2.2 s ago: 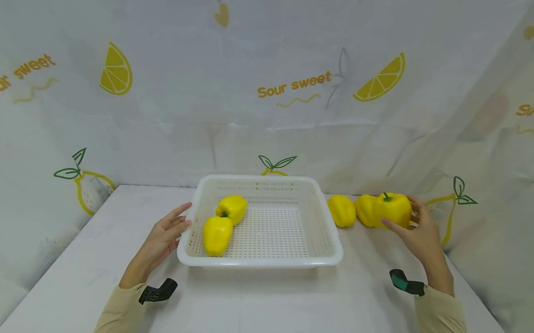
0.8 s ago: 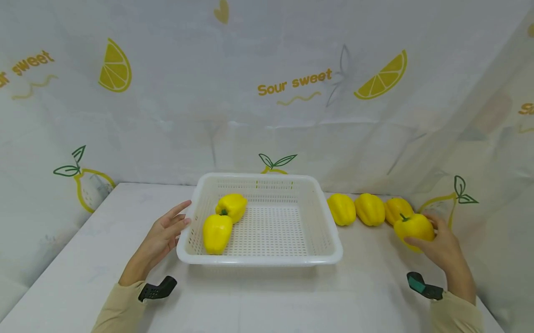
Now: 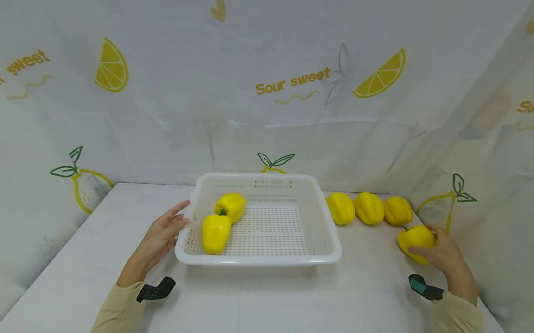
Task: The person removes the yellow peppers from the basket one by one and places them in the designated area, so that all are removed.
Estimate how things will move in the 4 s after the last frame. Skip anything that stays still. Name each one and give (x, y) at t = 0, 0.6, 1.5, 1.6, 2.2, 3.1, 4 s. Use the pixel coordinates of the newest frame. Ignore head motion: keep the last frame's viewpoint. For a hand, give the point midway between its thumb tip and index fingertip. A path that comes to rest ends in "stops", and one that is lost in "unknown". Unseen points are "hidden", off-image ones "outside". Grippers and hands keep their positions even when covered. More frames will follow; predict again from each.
right hand: (428, 236) (428, 234) (429, 228) (428, 226) (425, 224) (424, 221) (394, 210)

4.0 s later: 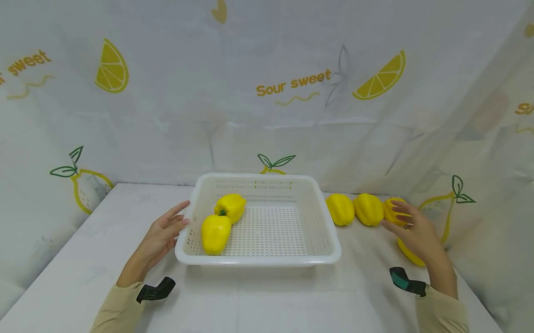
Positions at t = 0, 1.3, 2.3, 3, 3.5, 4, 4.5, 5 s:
right hand: (393, 211) (357, 211) (323, 221) (306, 230) (298, 234) (289, 235) (276, 235) (263, 236)

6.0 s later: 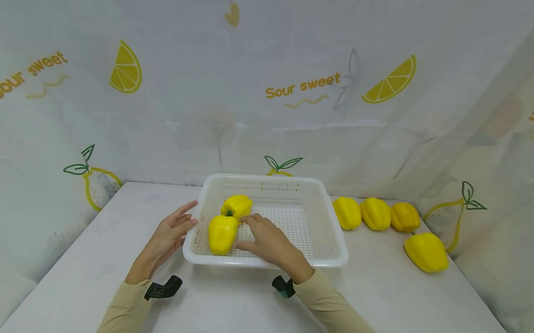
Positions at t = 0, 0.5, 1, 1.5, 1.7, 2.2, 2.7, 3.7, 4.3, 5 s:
yellow bell pepper: (223, 235) (223, 235) (223, 235) (222, 235) (222, 235) (219, 236) (224, 234) (227, 236) (229, 232) (234, 229)
right hand: (242, 235) (236, 235) (234, 232) (234, 235) (234, 236) (228, 236) (233, 236) (232, 238) (232, 233) (237, 228)

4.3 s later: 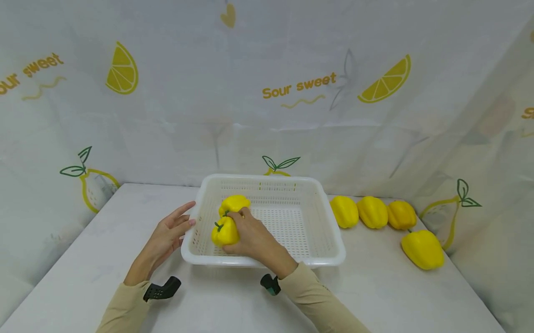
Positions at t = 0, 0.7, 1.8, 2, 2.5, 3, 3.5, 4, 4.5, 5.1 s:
yellow bell pepper: (227, 232) (232, 229) (257, 227) (263, 226) (283, 222) (307, 216) (324, 212) (340, 209) (353, 212) (362, 217)
right hand: (230, 233) (235, 228) (261, 225) (268, 224) (287, 221) (313, 215) (332, 211) (347, 207) (361, 207) (367, 210)

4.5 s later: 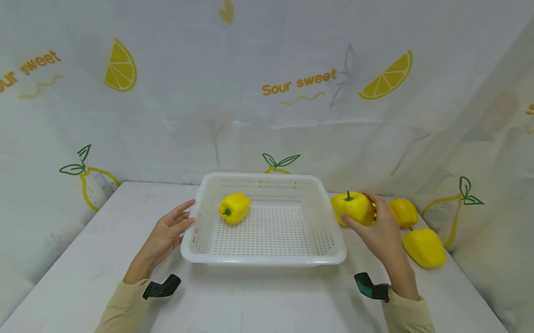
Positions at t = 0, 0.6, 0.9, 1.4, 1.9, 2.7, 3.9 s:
yellow bell pepper: (354, 210) (363, 215) (369, 220) (374, 225) (381, 232) (386, 243) (389, 244)
right hand: (361, 205) (368, 208) (372, 211) (380, 217) (388, 222) (393, 229) (393, 231)

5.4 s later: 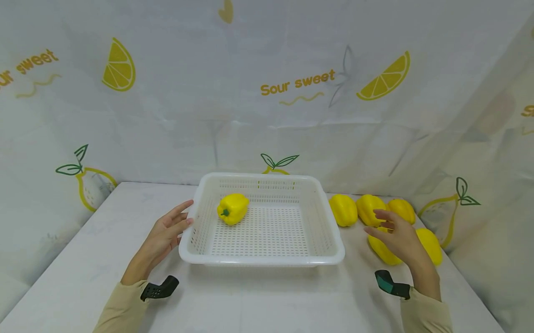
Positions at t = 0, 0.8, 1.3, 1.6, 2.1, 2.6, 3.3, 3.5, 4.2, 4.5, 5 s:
right hand: (376, 221) (367, 215) (359, 212) (355, 210) (344, 198) (325, 189) (297, 186) (290, 186) (270, 193) (262, 201) (251, 209)

